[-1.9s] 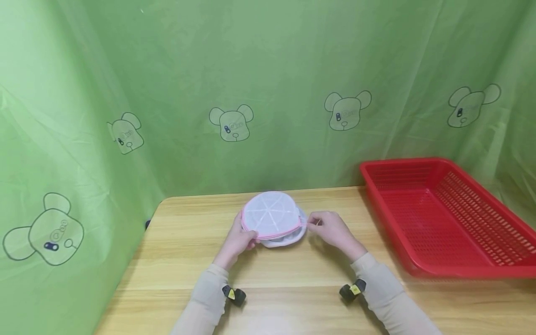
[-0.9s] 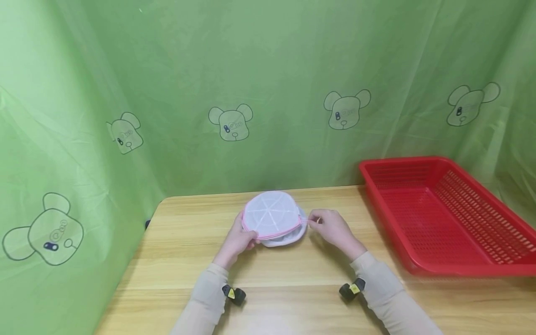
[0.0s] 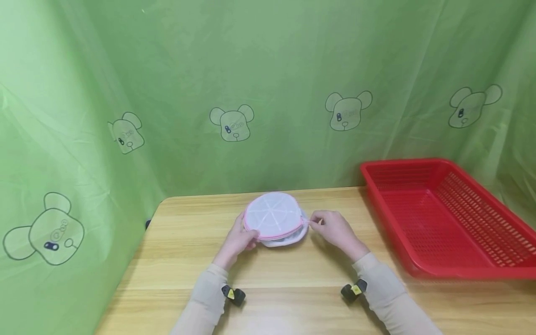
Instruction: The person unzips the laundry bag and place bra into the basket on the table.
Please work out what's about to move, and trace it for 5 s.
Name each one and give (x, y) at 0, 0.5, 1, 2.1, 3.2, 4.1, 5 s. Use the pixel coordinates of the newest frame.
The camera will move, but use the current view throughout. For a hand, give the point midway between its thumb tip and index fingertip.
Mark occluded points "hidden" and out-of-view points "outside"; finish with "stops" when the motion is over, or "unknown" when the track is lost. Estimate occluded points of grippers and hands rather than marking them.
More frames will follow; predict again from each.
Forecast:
left hand: (266, 220) (263, 219) (260, 219) (260, 221) (262, 223) (266, 229) (269, 230)
right hand: (322, 223) (323, 223) (324, 224) (310, 205) (279, 222) stops

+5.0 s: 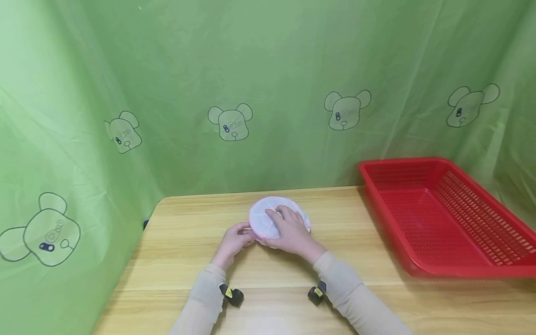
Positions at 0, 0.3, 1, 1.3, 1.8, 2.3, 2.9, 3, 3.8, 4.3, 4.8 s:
right hand: (278, 224) (278, 224) (282, 219) (281, 218) (283, 218) (288, 210) (295, 201) (297, 199) (316, 190) (341, 187) (353, 195)

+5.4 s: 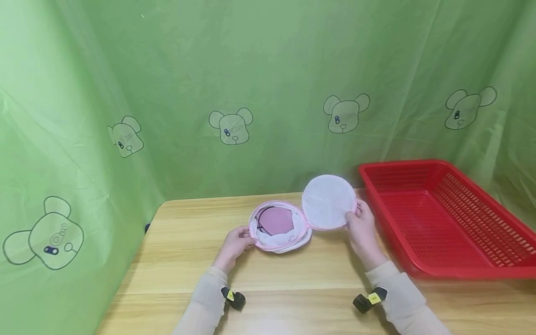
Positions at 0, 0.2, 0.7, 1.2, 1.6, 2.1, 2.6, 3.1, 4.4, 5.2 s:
left hand: (268, 235) (268, 235) (269, 234) (268, 234) (268, 233) (268, 233) (268, 233) (266, 232) (264, 224) (265, 224)
right hand: (361, 205) (362, 207) (363, 212) (367, 220) (369, 222) (370, 223) (370, 224) (369, 220) (312, 197) (287, 211)

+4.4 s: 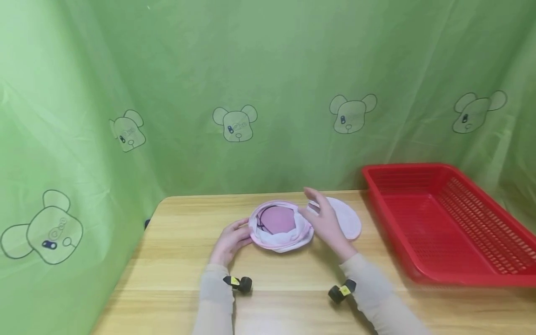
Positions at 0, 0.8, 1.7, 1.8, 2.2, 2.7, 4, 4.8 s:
right hand: (315, 197) (289, 211) (289, 222) (288, 222) (288, 224) (293, 221) (295, 211) (297, 206)

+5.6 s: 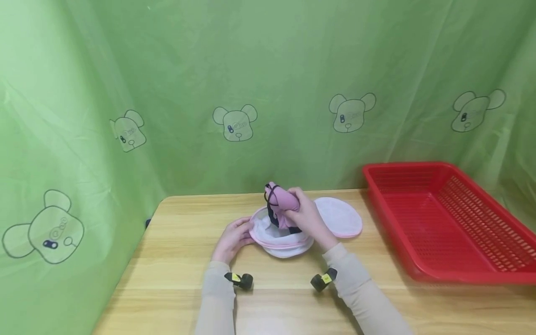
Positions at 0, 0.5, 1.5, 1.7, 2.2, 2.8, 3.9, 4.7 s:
pink bra with black straps: (282, 205) (284, 199) (292, 194) (296, 193) (309, 189) (328, 185) (373, 179) (410, 177)
right hand: (299, 202) (300, 197) (308, 190) (312, 189) (326, 186) (345, 183) (390, 178) (427, 176)

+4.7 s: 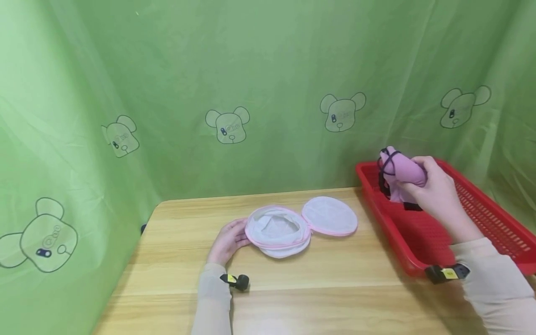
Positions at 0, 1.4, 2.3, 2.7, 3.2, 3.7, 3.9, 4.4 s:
pink bra with black straps: (401, 174) (419, 161) (411, 179) (408, 190) (407, 196) (405, 202) (405, 204) (403, 207)
right hand: (417, 172) (438, 158) (426, 177) (425, 186) unknown

